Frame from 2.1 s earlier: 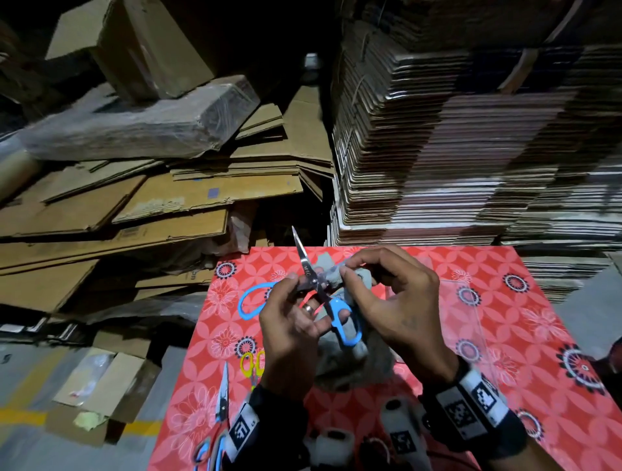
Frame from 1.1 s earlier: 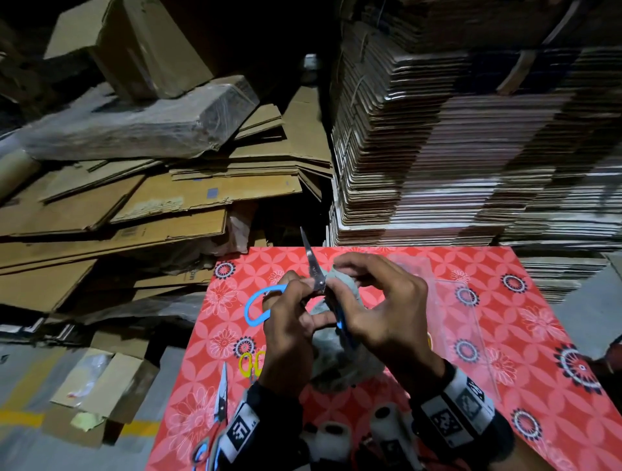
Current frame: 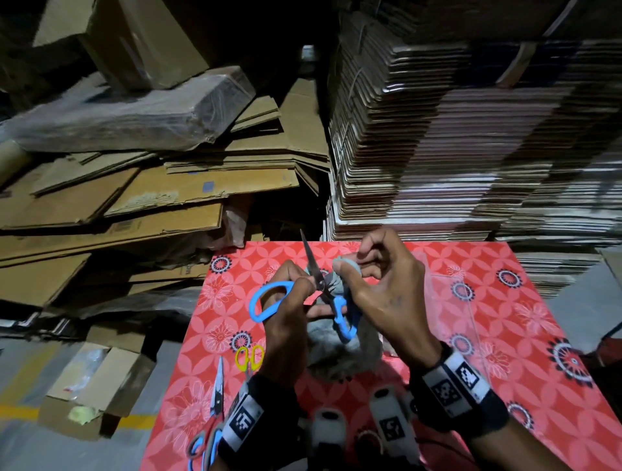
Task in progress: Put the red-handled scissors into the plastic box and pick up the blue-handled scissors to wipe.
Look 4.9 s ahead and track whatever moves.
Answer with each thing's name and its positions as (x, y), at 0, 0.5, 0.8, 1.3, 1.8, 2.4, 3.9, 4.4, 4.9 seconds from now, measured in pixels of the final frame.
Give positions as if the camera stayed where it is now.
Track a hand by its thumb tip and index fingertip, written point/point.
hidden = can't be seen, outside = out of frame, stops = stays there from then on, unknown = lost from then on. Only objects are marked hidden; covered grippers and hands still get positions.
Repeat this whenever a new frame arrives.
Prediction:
blue-handled scissors: (321, 283) (322, 282) (321, 280) (320, 278) (321, 276) (317, 278) (306, 249) (309, 258) (314, 260)
grey cloth: (342, 340) (342, 339) (344, 335) (341, 332) (345, 329) (340, 334) (364, 303) (351, 317) (363, 316)
left hand: (313, 281)/(307, 295) (310, 278)/(325, 289) (307, 271)/(317, 284) (306, 271)/(322, 282) (302, 274)/(315, 284) (306, 271)/(319, 283) (302, 254)/(311, 241) (312, 260)/(318, 254) (322, 267)/(341, 271)
right hand: (339, 264)/(360, 258) (340, 261)/(360, 255) (341, 255)/(363, 251) (340, 256)/(362, 252) (337, 259)/(359, 256) (343, 255)/(364, 250) (346, 247)/(357, 231) (351, 250)/(342, 239) (360, 242)/(354, 234)

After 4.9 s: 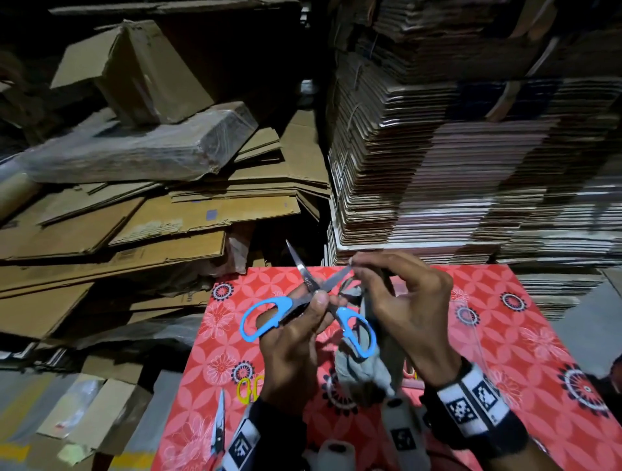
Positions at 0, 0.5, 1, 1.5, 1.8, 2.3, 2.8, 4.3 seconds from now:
grey cloth: (369, 348) (368, 353) (392, 326) (340, 356) (363, 357) (352, 364) (370, 348) (382, 326)
left hand: (327, 299)/(346, 304) (324, 302)/(343, 307) (315, 302)/(325, 295) (324, 296)/(330, 292) (327, 299)/(336, 296) (330, 301)/(338, 301) (325, 302)/(338, 298) (317, 304)/(330, 302)
right hand: (363, 272)/(357, 265) (361, 276)/(357, 269) (376, 268)/(377, 256) (353, 278)/(348, 272) (347, 290)/(337, 286) (355, 285)/(345, 278) (362, 276)/(355, 268) (387, 258)/(386, 249)

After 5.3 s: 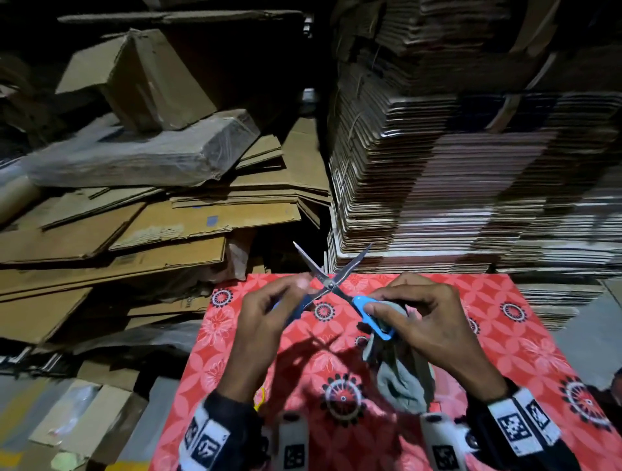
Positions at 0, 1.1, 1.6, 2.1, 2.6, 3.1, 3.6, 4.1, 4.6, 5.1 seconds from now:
blue-handled scissors: (330, 285) (336, 289) (341, 292) (336, 292) (336, 302) (338, 314) (341, 311) (347, 311) (347, 313) (345, 316)
grey cloth: (398, 364) (383, 340) (365, 359) (372, 371) (374, 370) (376, 347) (375, 357) (376, 371) (374, 392) (393, 384)
left hand: (305, 281)/(317, 281) (332, 294)/(335, 309) (332, 297)/(339, 304) (330, 298)/(329, 313) (332, 307)/(329, 328) (337, 317)/(321, 347) (337, 315)/(327, 341) (337, 322)/(328, 342) (341, 325)/(334, 345) (338, 325)/(322, 352)
right hand: (366, 308)/(368, 301) (359, 284)/(357, 277) (353, 283)/(363, 277) (351, 289)/(370, 286) (344, 305)/(353, 303) (370, 276)/(382, 275) (362, 289)/(371, 284) (363, 311)/(359, 300) (362, 314)/(363, 311) (363, 315)/(367, 305)

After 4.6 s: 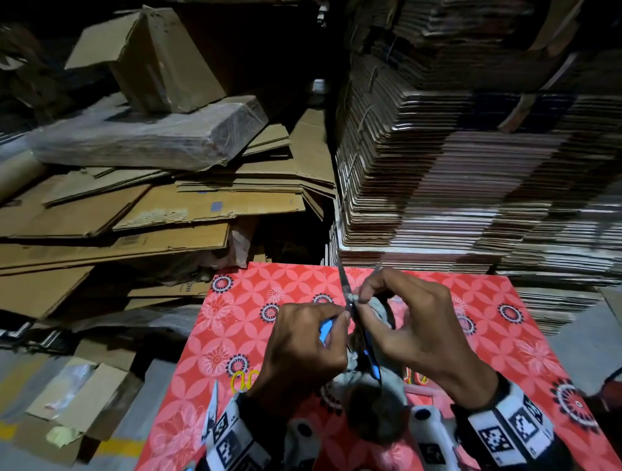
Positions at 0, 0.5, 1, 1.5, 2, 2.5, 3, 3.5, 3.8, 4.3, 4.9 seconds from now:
blue-handled scissors: (350, 302) (348, 305) (344, 306) (349, 310) (349, 315) (346, 314) (333, 291) (334, 290) (330, 286) (318, 286) (334, 285)
grey cloth: (373, 379) (393, 372) (370, 351) (384, 365) (383, 346) (390, 336) (389, 362) (396, 374) (381, 364) (383, 347) (352, 351)
left hand: (344, 313)/(335, 332) (340, 313)/(324, 338) (336, 314)/(319, 340) (338, 318)/(332, 336) (339, 316)/(335, 335) (340, 322)/(327, 345) (332, 302)/(326, 321) (335, 299)/(332, 277) (329, 291)/(332, 281) (306, 280)/(323, 291) (327, 274)/(333, 290)
right hand: (365, 303)/(367, 300) (366, 304)/(371, 294) (368, 291)/(369, 286) (366, 297)/(367, 291) (379, 278)/(380, 272) (382, 268)/(391, 260) (374, 295)/(373, 309) (361, 307)/(364, 320) (365, 284)/(364, 309) (386, 289)/(393, 273) (351, 285)/(353, 273)

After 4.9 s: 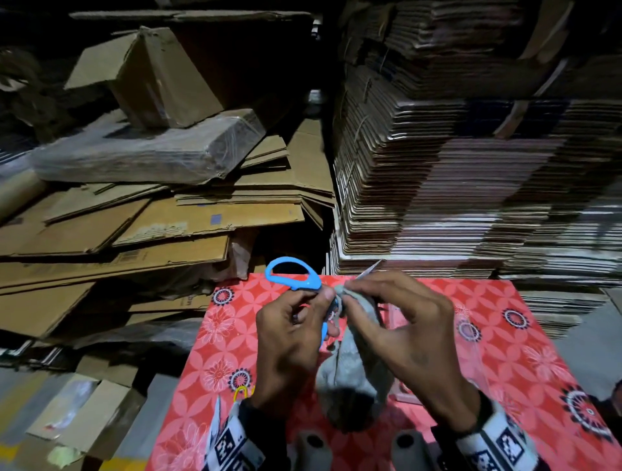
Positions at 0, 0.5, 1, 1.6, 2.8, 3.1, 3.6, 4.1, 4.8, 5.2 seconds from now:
blue-handled scissors: (334, 299) (335, 310) (336, 314) (340, 322) (347, 330) (347, 331) (350, 322) (350, 326) (349, 319) (346, 316)
grey cloth: (354, 367) (360, 381) (353, 375) (359, 400) (365, 395) (370, 401) (377, 375) (374, 390) (375, 383) (376, 380)
left hand: (327, 288)/(333, 304) (324, 297)/(330, 316) (326, 296)/(331, 319) (331, 306)/(336, 326) (334, 313)/(340, 335) (334, 311)/(342, 332) (336, 304)/(342, 329) (341, 307)/(345, 331) (335, 302)/(343, 320) (333, 301)/(343, 320)
right hand: (351, 298)/(353, 286) (344, 307)/(337, 302) (364, 294)/(358, 286) (356, 317)/(348, 313) (369, 313)/(362, 308) (361, 324)/(354, 320) (381, 295)/(376, 287) (365, 323)/(355, 318) (378, 311)/(373, 305) (380, 305)/(378, 296)

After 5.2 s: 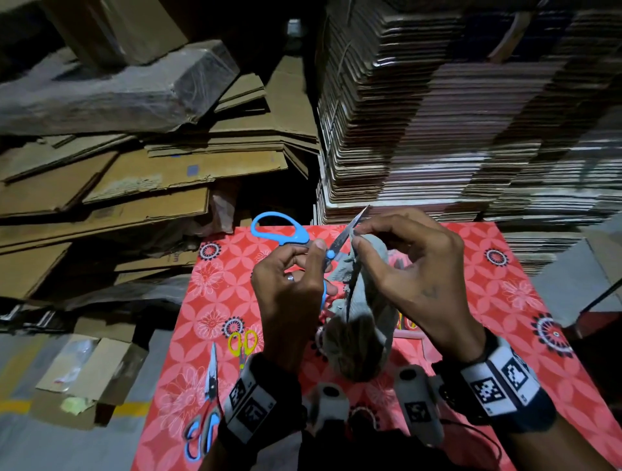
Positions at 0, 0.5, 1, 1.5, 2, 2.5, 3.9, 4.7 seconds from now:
grey cloth: (360, 313) (345, 322) (354, 328) (360, 321) (357, 317) (360, 315) (367, 314) (371, 293)
right hand: (363, 241)/(361, 232) (345, 255)/(339, 243) (348, 261)/(349, 259) (359, 244)/(372, 252) (364, 238)/(385, 248) (357, 240)/(383, 252) (372, 226)/(396, 243) (375, 233)/(399, 228)

